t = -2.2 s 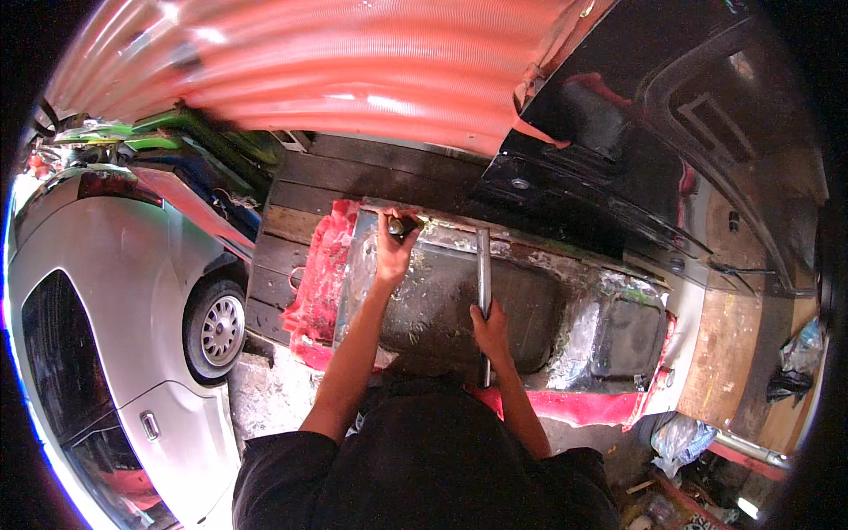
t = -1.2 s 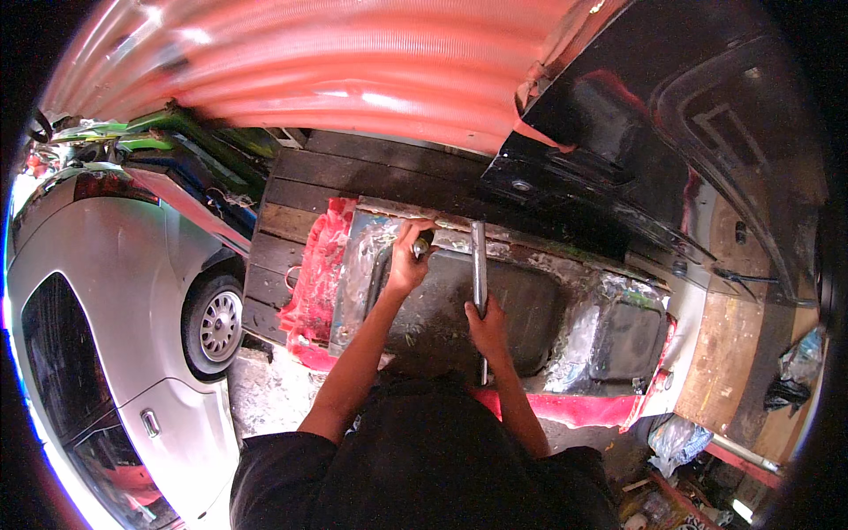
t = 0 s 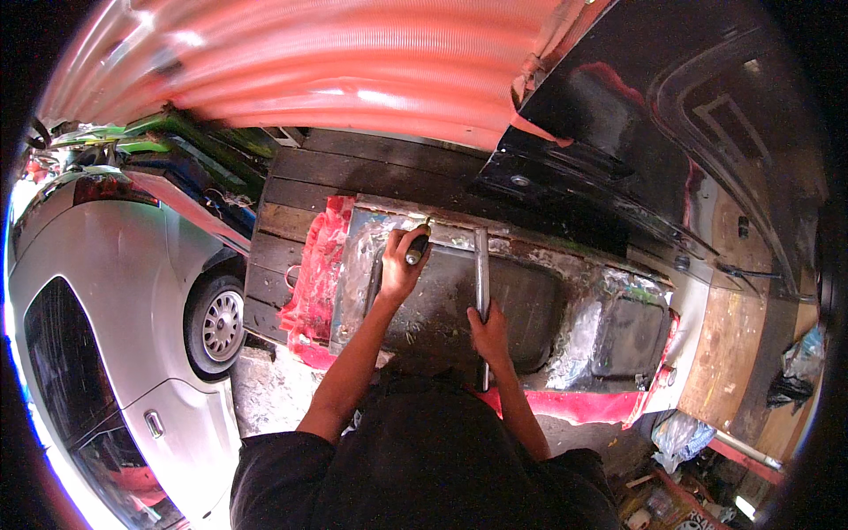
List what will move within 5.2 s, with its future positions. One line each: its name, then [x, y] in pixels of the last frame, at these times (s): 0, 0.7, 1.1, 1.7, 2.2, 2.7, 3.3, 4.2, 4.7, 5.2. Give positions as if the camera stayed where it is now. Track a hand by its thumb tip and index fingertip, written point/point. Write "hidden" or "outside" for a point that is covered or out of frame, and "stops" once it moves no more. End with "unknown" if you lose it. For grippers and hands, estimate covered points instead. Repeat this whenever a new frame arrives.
dark-handled chisel: [417, 246] [431, 223] [421, 218] [406, 217] [413, 233] [421, 239] [420, 239] [408, 216] [430, 236] [418, 238]
steel pipe: [482, 303] [464, 262] [470, 255] [496, 277] [486, 284] [457, 284] [451, 279] [500, 286] [480, 288] [468, 281]
left hand: [429, 247]/[422, 230] [441, 228]/[434, 208] [434, 218]/[426, 201] [423, 217]/[416, 209] [427, 232]/[418, 219] [430, 239]/[427, 220] [436, 231]/[430, 212] [426, 216]/[418, 205] [442, 235]/[435, 217] [434, 243]/[427, 225]
right hand: [470, 309]/[479, 305] [451, 277]/[467, 259] [457, 268]/[472, 257] [485, 287]/[492, 290] [472, 296]/[484, 290] [444, 296]/[460, 280] [445, 290]/[460, 277] [484, 289]/[493, 289] [467, 295]/[479, 297] [455, 290]/[468, 282]

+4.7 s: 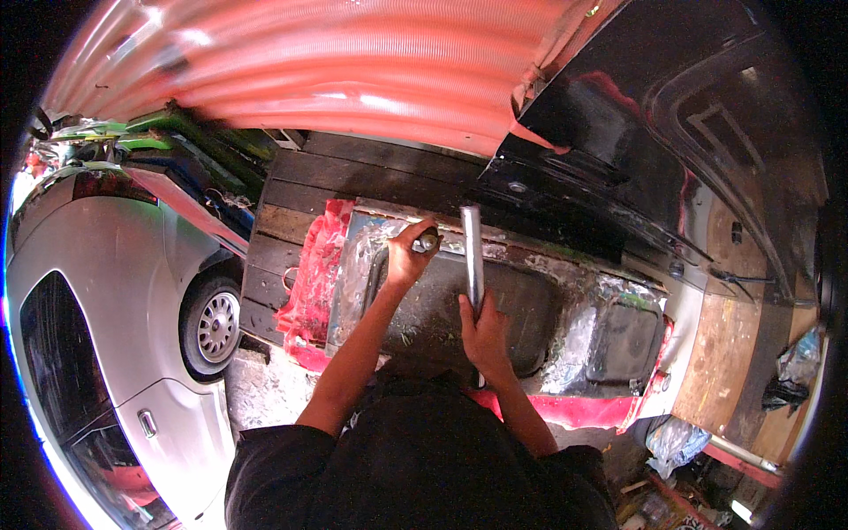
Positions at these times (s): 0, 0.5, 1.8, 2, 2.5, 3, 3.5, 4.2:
dark-handled chisel: [427, 240] [415, 242] [418, 242] [409, 221] [416, 219] [426, 218] [370, 218] [388, 225]
steel pipe: [476, 291] [464, 285] [477, 311] [478, 306] [470, 262] [491, 267] [482, 292] [484, 303]
left hand: [439, 240]/[432, 222] [430, 247]/[424, 229] [421, 244]/[422, 226] [421, 221]/[414, 208] [423, 223]/[419, 205] [428, 224]/[426, 202] [388, 217]/[377, 209] [406, 223]/[398, 216]
right hand: [462, 299]/[475, 301] [450, 293]/[463, 286] [464, 314]/[474, 317] [464, 311]/[474, 310] [452, 269]/[464, 263] [455, 267]/[474, 255] [467, 292]/[476, 299] [470, 303]/[478, 309]

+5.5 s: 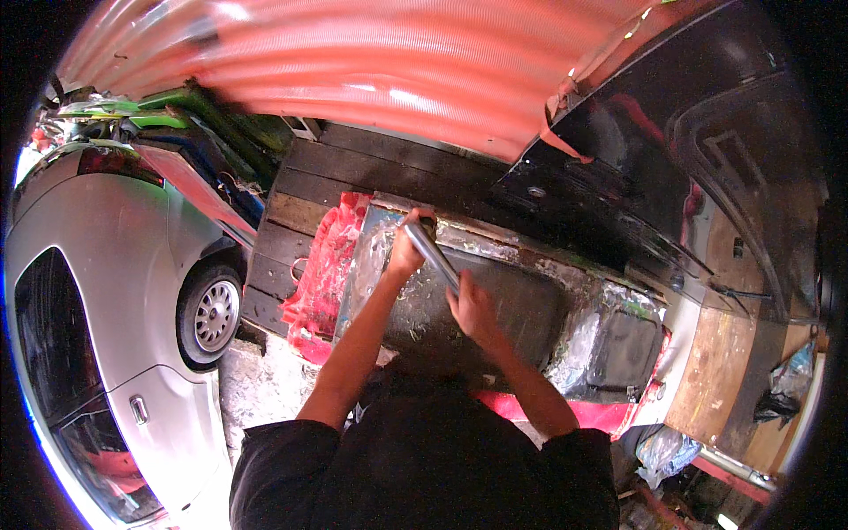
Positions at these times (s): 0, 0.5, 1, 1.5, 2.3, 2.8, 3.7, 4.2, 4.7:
dark-handled chisel: [427, 227] [427, 225] [390, 230] [402, 225] [422, 232] [416, 243] [416, 248] [422, 255] [425, 247]
steel pipe: [450, 278] [447, 266] [498, 271] [498, 299] [446, 272] [430, 298] [454, 298] [448, 320] [454, 290]
left hand: [433, 233]/[431, 219] [430, 233]/[429, 217] [411, 226]/[402, 219] [420, 225]/[414, 216] [432, 237]/[429, 227] [429, 242]/[423, 231] [429, 246]/[424, 236] [429, 251]/[428, 241] [434, 246]/[428, 234]
right hand: [448, 296]/[460, 283] [445, 281]/[458, 268] [480, 275]/[493, 268] [480, 308]/[496, 299] [445, 292]/[453, 272] [438, 315]/[444, 294] [458, 312]/[467, 292] [449, 336]/[458, 317] [453, 310]/[462, 294]

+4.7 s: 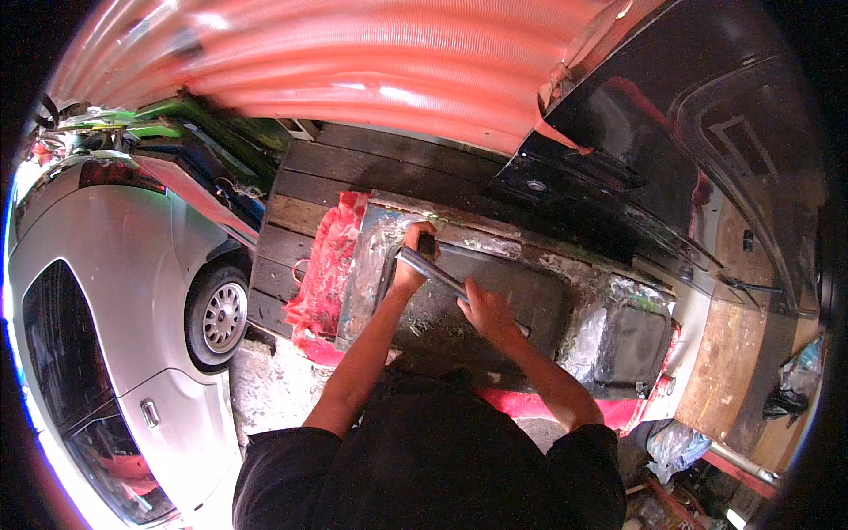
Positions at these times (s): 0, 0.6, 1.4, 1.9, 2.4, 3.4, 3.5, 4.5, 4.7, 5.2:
dark-handled chisel: [427, 245] [424, 250] [422, 247] [409, 244] [381, 220] [378, 243] [382, 245] [363, 229] [330, 222] [357, 213]
steel pipe: [457, 288] [432, 309] [439, 311] [468, 294] [478, 307] [490, 320] stops
left hand: [436, 244]/[429, 232] [434, 248]/[428, 234] [435, 248]/[429, 234] [424, 243]/[418, 234] [401, 214]/[392, 210] [382, 245]/[384, 233] [388, 246]/[391, 234] [372, 231]/[373, 221] [346, 222]/[343, 213] [375, 219]/[368, 208]
right hand: [456, 308]/[466, 292] [443, 316]/[447, 297] [447, 320]/[450, 303] [471, 313]/[479, 289] [470, 325]/[483, 308] [476, 326]/[484, 319] [475, 326]/[484, 319] [477, 323]/[484, 322] [482, 322]/[488, 328] [478, 319]/[487, 321]

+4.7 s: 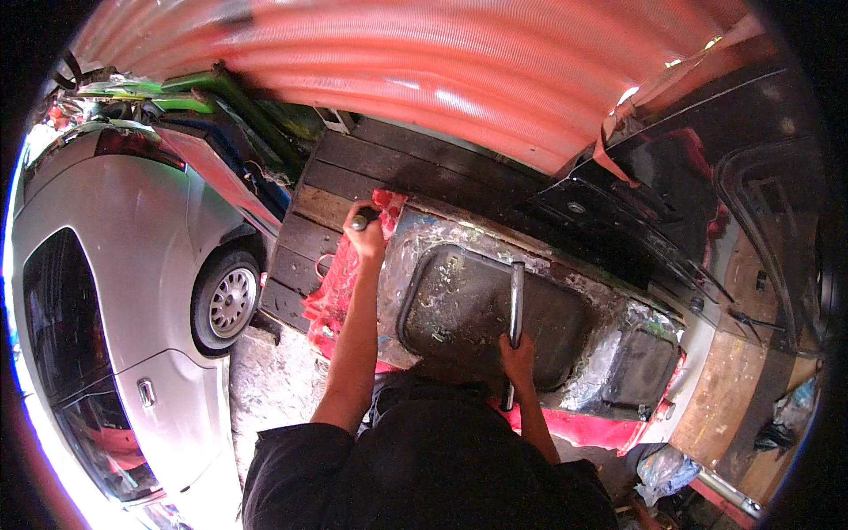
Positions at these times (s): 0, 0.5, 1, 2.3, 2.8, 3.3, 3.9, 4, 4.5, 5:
dark-handled chisel: [366, 217] [394, 212] [398, 224] [485, 259] [489, 246] [486, 235] [477, 231] [478, 232] [486, 236] [478, 213]
steel pipe: [514, 333] [515, 327] [520, 327] [513, 331] [514, 330] [517, 327] [502, 288] [518, 288] [526, 295] [531, 285]
left hand: [381, 220]/[380, 210] [412, 220]/[407, 208] [416, 231]/[407, 216] [478, 267]/[484, 236] [480, 249]/[484, 230] [481, 239]/[484, 223] [475, 235]/[477, 219] [474, 234]/[475, 220] [483, 237]/[485, 225] [482, 217]/[474, 208]
right hand: [504, 334]/[509, 341] [501, 331]/[508, 334] [507, 329]/[512, 334] [501, 332]/[506, 336] [503, 333]/[508, 335] [504, 330]/[508, 333] [500, 282]/[500, 289] [511, 285]/[505, 293] [523, 292]/[514, 302] [527, 285]/[517, 290]

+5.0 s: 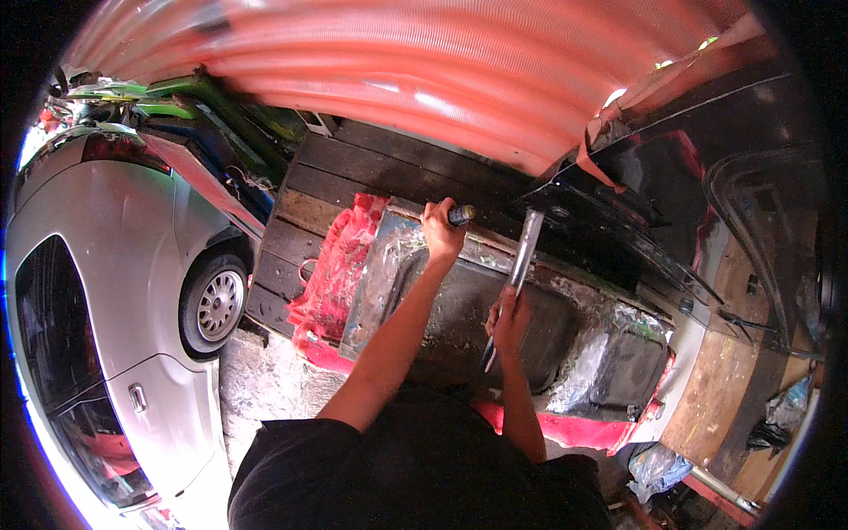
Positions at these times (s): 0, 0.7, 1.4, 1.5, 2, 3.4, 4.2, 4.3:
dark-handled chisel: [458, 216] [456, 217] [466, 234] [461, 230] [464, 225] [459, 247] stops
steel pipe: [513, 289] [509, 265] [509, 292] [510, 294] [518, 275] [503, 313] [510, 312] [498, 305]
left hand: [462, 220]/[454, 211] [461, 222]/[452, 210] [463, 236]/[463, 224] [461, 233]/[460, 222] [463, 226]/[458, 216] [460, 250]/[459, 238] [459, 246]/[462, 232] [458, 244]/[461, 231]
right hand: [509, 289]/[498, 294] [501, 256]/[501, 262] [507, 287]/[500, 301] [510, 289]/[502, 303] [516, 274]/[505, 284] [492, 311]/[482, 322] [502, 303]/[490, 307] [490, 301]/[480, 308]

